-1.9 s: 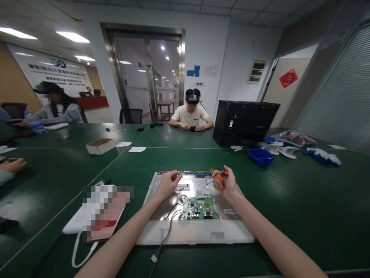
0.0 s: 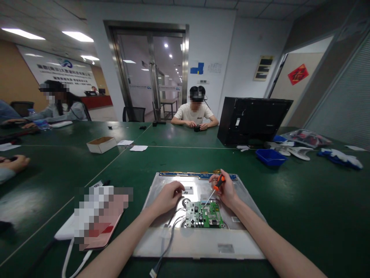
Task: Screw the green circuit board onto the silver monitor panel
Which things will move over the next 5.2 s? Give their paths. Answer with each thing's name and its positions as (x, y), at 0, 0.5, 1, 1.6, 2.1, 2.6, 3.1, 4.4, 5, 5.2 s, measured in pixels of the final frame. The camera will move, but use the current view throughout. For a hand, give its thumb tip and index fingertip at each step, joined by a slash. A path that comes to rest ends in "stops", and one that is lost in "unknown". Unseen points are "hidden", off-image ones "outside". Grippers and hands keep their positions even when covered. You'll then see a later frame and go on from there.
orange and black screwdriver: (216, 188) (215, 189) (215, 188) (218, 185) (200, 166) (196, 173) (193, 179) stops
left hand: (181, 194)/(185, 193) (190, 200)/(192, 200) (191, 201)/(192, 201) (187, 203)/(190, 203) (189, 202)/(191, 203) (188, 202)/(190, 203) (187, 202)/(190, 203) stops
right hand: (220, 170)/(213, 181) (220, 170)/(213, 181) (221, 170)/(213, 181) (226, 166)/(219, 177) (192, 170)/(192, 167) (195, 180)/(193, 168) (194, 185)/(189, 174) (191, 185)/(186, 175) (192, 184)/(190, 178) (191, 184)/(191, 180)

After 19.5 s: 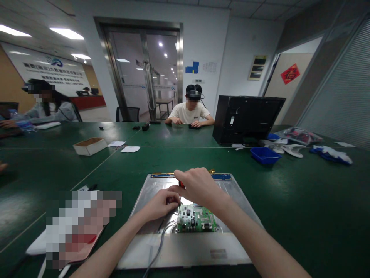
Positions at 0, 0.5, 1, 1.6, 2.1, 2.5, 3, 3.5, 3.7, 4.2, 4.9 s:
right hand: (173, 187)/(180, 182) (181, 187)/(178, 181) (177, 186)/(181, 183) (175, 190)/(181, 184) (180, 191)/(178, 184) (177, 188)/(179, 184) (175, 188)/(180, 184) (175, 189)/(181, 183) (180, 187)/(179, 182) (180, 187)/(180, 183) (178, 190)/(180, 184)

